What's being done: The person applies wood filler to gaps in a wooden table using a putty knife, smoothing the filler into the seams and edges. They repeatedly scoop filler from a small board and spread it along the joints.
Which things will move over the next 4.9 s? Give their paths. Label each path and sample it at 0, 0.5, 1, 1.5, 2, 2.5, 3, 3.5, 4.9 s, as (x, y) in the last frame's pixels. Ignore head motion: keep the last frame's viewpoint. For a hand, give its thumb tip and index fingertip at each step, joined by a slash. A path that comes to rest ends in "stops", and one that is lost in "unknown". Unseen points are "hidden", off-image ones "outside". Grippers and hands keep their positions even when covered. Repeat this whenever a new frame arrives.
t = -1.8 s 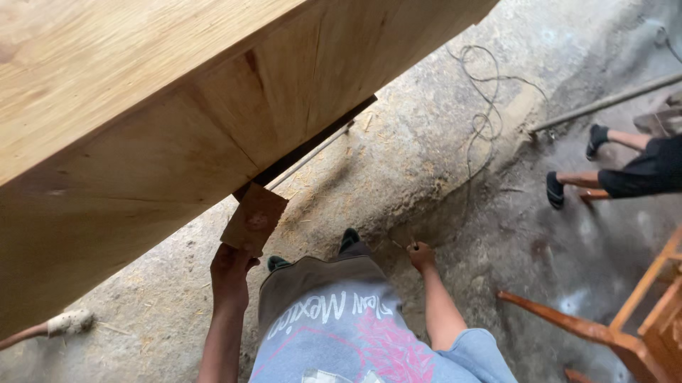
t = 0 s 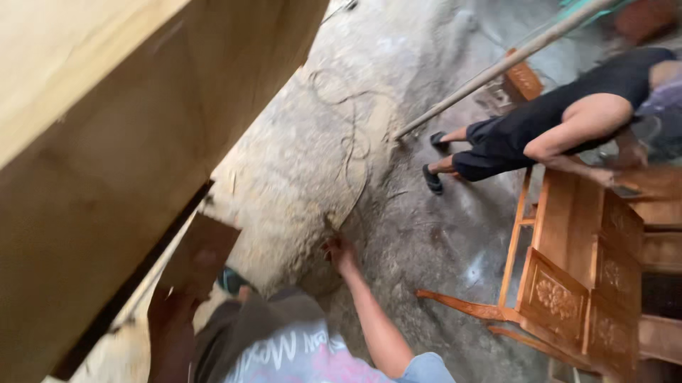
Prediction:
small brown board with wood filler: (200, 256) (225, 277) (190, 312) (151, 329) (123, 343) (117, 346) (116, 347) (123, 345) (128, 343)
putty knife: (331, 230) (311, 205) (239, 296) (193, 324) (139, 241) (84, 217) (106, 200) (87, 210) (101, 213)
left hand: (194, 283)/(188, 267) (227, 306)/(210, 287) (209, 346)/(191, 337) (176, 362)/(160, 353) (140, 373)/(128, 363) (138, 376)/(130, 369) (135, 377)/(128, 370) (140, 373)/(132, 365) (145, 371)/(136, 364)
right hand: (330, 236)/(329, 226) (321, 212)/(315, 200) (264, 288)/(246, 293) (220, 320)/(195, 327) (161, 235)/(139, 245) (110, 213)/(68, 234) (128, 197)/(88, 212) (108, 205)/(58, 224) (133, 205)/(80, 222)

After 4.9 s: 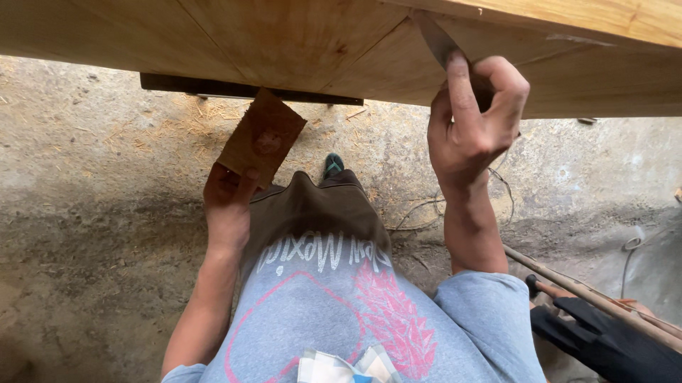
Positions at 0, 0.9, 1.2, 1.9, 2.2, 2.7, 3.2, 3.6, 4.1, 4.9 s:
putty knife: (454, 60) (465, 45) (456, 51) (458, 56) (459, 51) (447, 56) (448, 64) (456, 63) (436, 59) (433, 67)
right hand: (458, 78)/(456, 52) (455, 52)/(456, 41) (449, 54)/(448, 42) (455, 70)/(456, 47) (450, 60)/(446, 41) (447, 71)/(442, 46) (441, 67)/(435, 55) (457, 74)/(458, 61) (437, 78)/(430, 55) (436, 75)/(427, 58)

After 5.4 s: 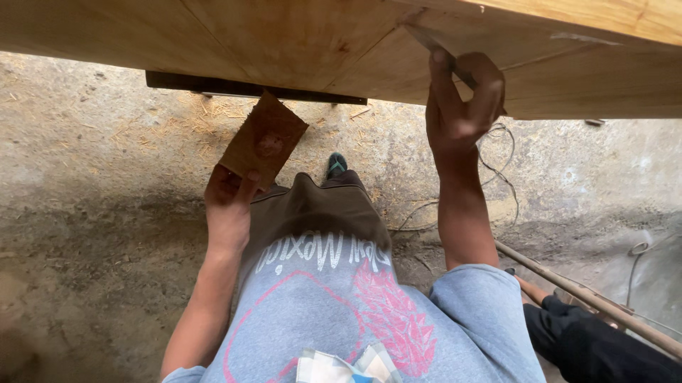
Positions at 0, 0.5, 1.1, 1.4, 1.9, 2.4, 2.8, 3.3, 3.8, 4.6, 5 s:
putty knife: (449, 62) (446, 68) (437, 61) (436, 60) (447, 74) (465, 62) (464, 72) (452, 68) (449, 72) (469, 62) (470, 52)
right hand: (444, 63)/(436, 51) (450, 77)/(439, 60) (434, 70)/(424, 56) (436, 74)/(422, 57) (447, 85)/(435, 67) (454, 63)/(452, 53) (463, 80)/(461, 60) (449, 85)/(447, 59) (447, 88)/(440, 67) (474, 71)/(467, 54) (473, 59)/(467, 43)

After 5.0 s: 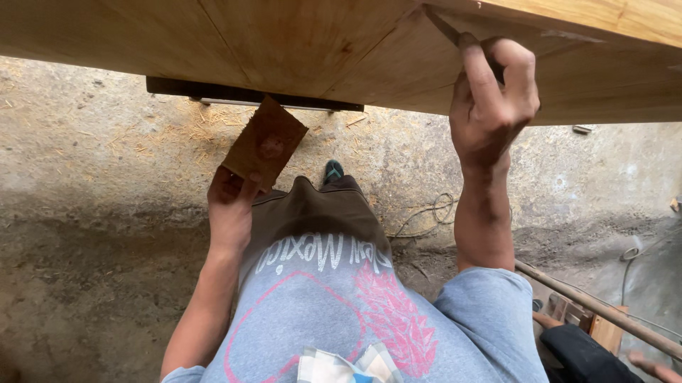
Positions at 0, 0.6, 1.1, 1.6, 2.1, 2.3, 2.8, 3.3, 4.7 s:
small brown board with wood filler: (265, 144) (264, 147) (265, 150) (260, 163) (245, 171) (235, 171) (240, 205) (268, 217) (309, 213)
putty knife: (468, 46) (448, 53) (453, 51) (458, 103) (417, 153) (409, 200) (419, 294) (450, 302) (489, 250)
left hand: (257, 173)/(251, 161) (255, 175)/(249, 166) (256, 176)/(251, 168) (252, 181)/(248, 175) (233, 185)/(234, 175) (222, 183)/(221, 178) (241, 211)/(233, 209) (266, 225)/(258, 223) (310, 216)/(300, 217)
right hand: (471, 53)/(463, 36) (453, 57)/(445, 40) (455, 58)/(447, 48) (464, 100)/(456, 90) (421, 160)/(421, 149) (410, 200)/(410, 196) (416, 285)/(411, 288) (448, 280)/(445, 284) (483, 241)/(480, 245)

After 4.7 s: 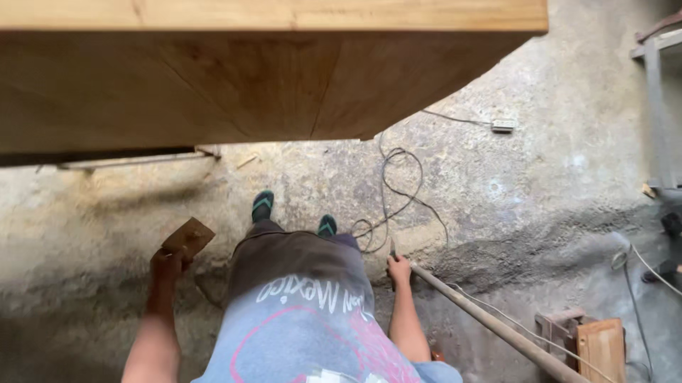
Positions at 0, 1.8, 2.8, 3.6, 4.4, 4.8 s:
small brown board with wood filler: (189, 239) (239, 200) (219, 182) (280, 197) (230, 177) (259, 176)
putty knife: (393, 256) (393, 183) (258, 205) (375, 196) (429, 104) (470, 80)
left hand: (186, 243)/(181, 245) (228, 225)/(229, 214) (210, 217)/(207, 196) (271, 223)/(269, 208) (216, 206)/(216, 192) (243, 200)/(242, 189)
right hand: (383, 246)/(384, 252) (385, 194)/(389, 197) (271, 214)/(260, 207) (376, 202)/(374, 192) (427, 114)/(436, 101) (461, 98)/(473, 79)

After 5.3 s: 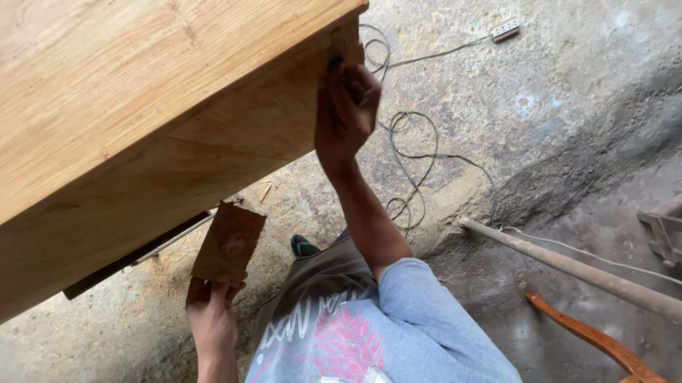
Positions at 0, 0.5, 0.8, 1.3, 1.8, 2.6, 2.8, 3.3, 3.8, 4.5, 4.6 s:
small brown board with wood filler: (229, 245) (237, 239) (235, 236) (238, 234) (240, 234) (237, 234) (238, 236) (239, 238) (242, 235) stops
putty knife: (336, 62) (341, 75) (347, 75) (334, 74) (354, 65) (353, 62) (349, 67) (352, 62) (327, 70) (348, 64) (345, 67)
left hand: (221, 276)/(215, 261) (230, 271)/(222, 254) (227, 269)/(220, 253) (230, 265)/(223, 249) (231, 265)/(226, 249) (229, 266)/(222, 248) (230, 266)/(223, 249) (231, 268)/(224, 250) (234, 265)/(231, 250) stops
right hand: (327, 85)/(333, 68) (340, 93)/(346, 75) (345, 94)/(352, 76) (338, 95)/(341, 79) (345, 91)/(355, 69) (343, 89)/(352, 71) (339, 89)/(346, 69) (346, 89)/(355, 68) (332, 91)/(333, 71) (337, 89)/(339, 67) (347, 86)/(349, 65)

